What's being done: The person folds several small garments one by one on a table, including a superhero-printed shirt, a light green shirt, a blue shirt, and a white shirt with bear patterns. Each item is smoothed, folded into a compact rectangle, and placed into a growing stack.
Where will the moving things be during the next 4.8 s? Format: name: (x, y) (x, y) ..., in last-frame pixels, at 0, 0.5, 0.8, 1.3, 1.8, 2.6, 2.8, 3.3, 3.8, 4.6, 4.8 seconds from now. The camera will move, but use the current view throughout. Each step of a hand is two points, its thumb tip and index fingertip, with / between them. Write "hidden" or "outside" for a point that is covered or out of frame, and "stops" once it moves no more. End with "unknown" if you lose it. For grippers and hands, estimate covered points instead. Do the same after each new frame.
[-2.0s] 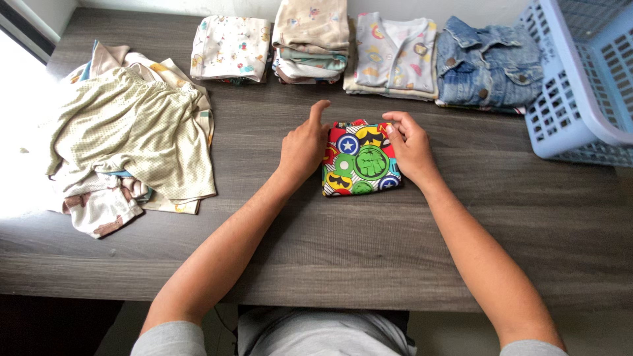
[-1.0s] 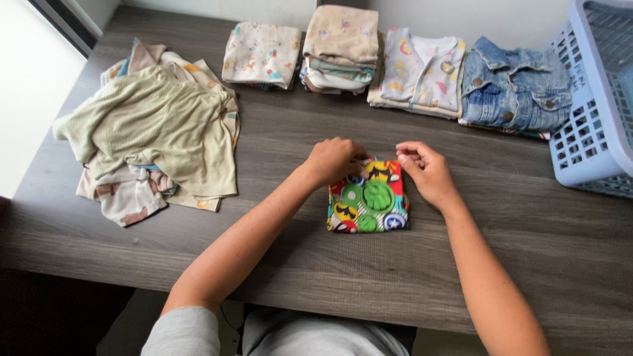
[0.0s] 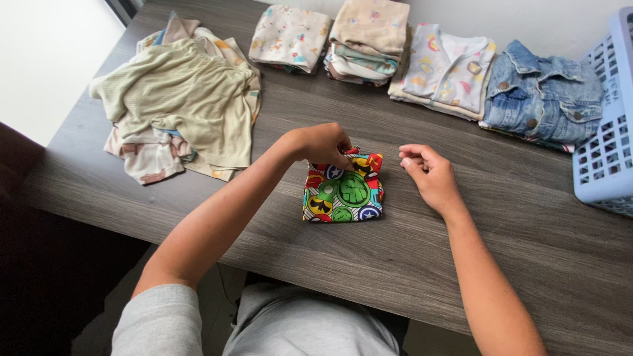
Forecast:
superhero-print garment: (343, 188) (313, 105) (287, 36) (286, 30) (286, 22) (274, 16) (289, 34) stops
light green shorts: (178, 102) (178, 102) (178, 102) (178, 102) (178, 102) (178, 102) (197, 106) (186, 111) (238, 112) (293, 158) (315, 171)
blue garment: (170, 133) (170, 133) (170, 133) (170, 133) (170, 133) (170, 133) (170, 133) (170, 133) (170, 133) (170, 133) (261, 102)
left hand: (348, 170)/(345, 155) (303, 87)/(318, 82) (267, 20)/(279, 30) (275, 29)/(261, 20) (268, 9)/outside (264, 47)/(257, 18) (211, 80)/(207, 57) (183, 76)/(173, 20) (240, 74)/(228, 65) (307, 141)/(311, 131) (284, 116)/(296, 99)
right hand: (405, 162)/(402, 151) (357, 130)/(335, 111) (314, 47)/(309, 38) (310, 47)/(307, 25) (297, 64)/(300, 32) (278, 45)/(282, 26) (235, 65)/(238, 51) (236, 97)/(228, 88) (311, 114)/(307, 98) (338, 189)/(336, 173) (373, 186)/(375, 176)

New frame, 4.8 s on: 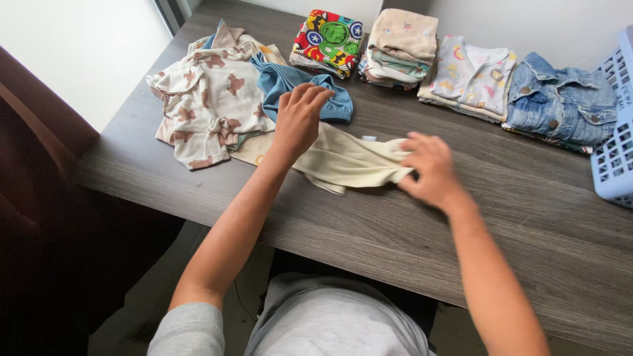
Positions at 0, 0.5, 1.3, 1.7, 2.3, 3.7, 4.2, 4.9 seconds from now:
light green shorts: (346, 160) (374, 157) (390, 156) (401, 145) (409, 163) (414, 160) (412, 165) (414, 168)
blue garment: (302, 91) (277, 90) (231, 113) stops
left hand: (319, 107)/(332, 91) (266, 97)/(271, 80) (363, 188)/(365, 159) (383, 162)/(386, 127) (380, 114)/(371, 116) (368, 132)/(367, 110) (359, 140)/(361, 130) (361, 129)/(361, 121)
right hand: (402, 176)/(404, 167) (412, 156)/(397, 147) (431, 186)/(417, 163) (446, 154)/(447, 139) (457, 162)/(450, 161) (420, 165)/(426, 137) (413, 191)/(425, 144) (414, 115)/(411, 110)

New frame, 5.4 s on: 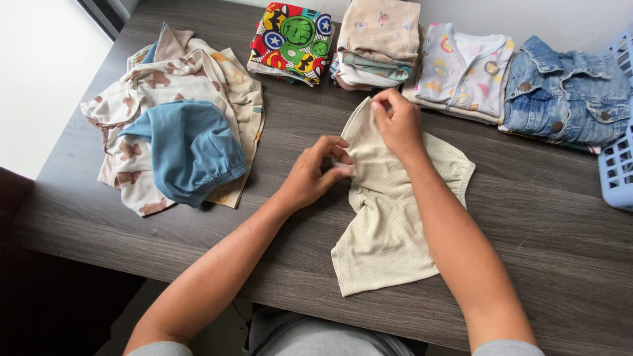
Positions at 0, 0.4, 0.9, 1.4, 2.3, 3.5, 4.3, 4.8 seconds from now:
light green shorts: (398, 198) (401, 195) (398, 195) (398, 198) (391, 201) (385, 199) (379, 196) (388, 194)
left hand: (350, 170)/(345, 146) (344, 174)/(346, 139) (336, 159)/(343, 151) (344, 178)/(353, 169) (330, 164)/(329, 125) (322, 165)/(315, 121) (347, 101)/(348, 96) (374, 142)/(374, 111)
right hand: (372, 106)/(374, 106) (407, 93)/(404, 93) (408, 96)/(406, 97) (401, 96)/(400, 98) (369, 122)/(371, 113) (417, 134)/(426, 127) (401, 174)/(419, 144) (402, 165)/(420, 137)

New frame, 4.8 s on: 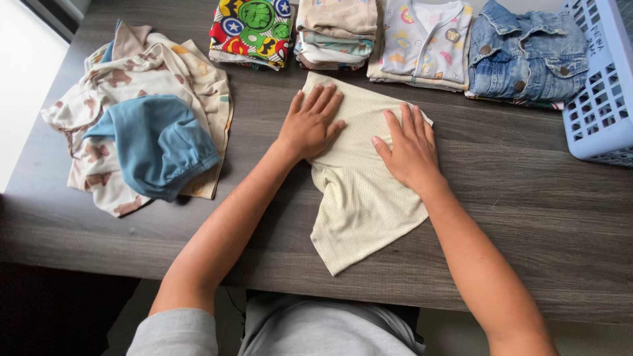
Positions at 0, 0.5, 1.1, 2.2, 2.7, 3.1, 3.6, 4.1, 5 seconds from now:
light green shorts: (364, 170) (362, 156) (364, 154) (366, 163) (373, 156) (375, 148) (385, 153) stops
left hand: (344, 120)/(340, 89) (309, 157)/(300, 153) (328, 148)/(317, 132) (319, 240)/(321, 227) (324, 158)/(321, 157) (344, 80)/(336, 65) (363, 104)/(360, 78) (356, 100)/(357, 78) (350, 100)/(349, 79)
right hand: (374, 140)/(389, 110) (361, 140)/(359, 127) (340, 157)/(343, 130) (442, 214)/(429, 203) (431, 202)/(429, 194) (450, 163)/(449, 148) (392, 117)/(389, 98) (364, 120)/(365, 115) (361, 117)/(364, 112)

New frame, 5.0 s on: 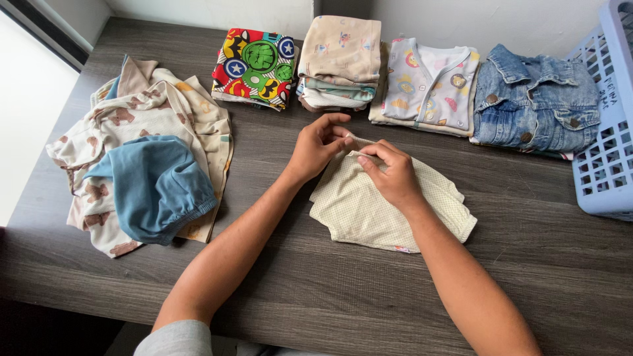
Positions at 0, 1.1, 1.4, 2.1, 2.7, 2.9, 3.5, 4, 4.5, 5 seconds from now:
light green shorts: (384, 201) (381, 206) (372, 194) (365, 193) (367, 198) (367, 197) (364, 198) (366, 197) (394, 193) (362, 212)
left hand: (349, 140)/(348, 120) (345, 154)/(348, 121) (322, 155)/(327, 124) (324, 161)/(326, 127) (321, 155)/(323, 139) (321, 158)/(323, 145) (319, 157)/(321, 145) (310, 142)/(310, 137) (315, 145)/(294, 119) (290, 159)/(282, 130)
right hand: (358, 160)/(361, 155) (372, 163)/(378, 156) (444, 190)/(448, 179) (422, 168)/(424, 161) (427, 183)/(435, 174) (432, 185)/(440, 176) (427, 190)/(435, 177) (439, 199)/(452, 191) (487, 175)/(489, 178) (448, 209)/(448, 207)

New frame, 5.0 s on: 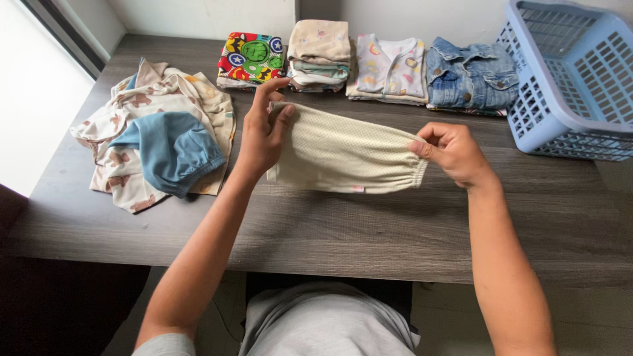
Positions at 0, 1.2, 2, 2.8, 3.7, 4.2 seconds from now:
light green shorts: (346, 151) (332, 153) (334, 157) (338, 152) (351, 147) (353, 148)
left hand: (288, 107)/(283, 82) (334, 163)/(322, 127) (330, 121)/(334, 111) (307, 147)/(297, 122) (331, 171)/(332, 162) (326, 173)/(331, 140)
right hand: (413, 146)/(414, 148) (353, 154)/(360, 132) (339, 167)/(342, 146) (343, 159)/(356, 132) (355, 187)/(357, 173) (360, 167)/(362, 166)

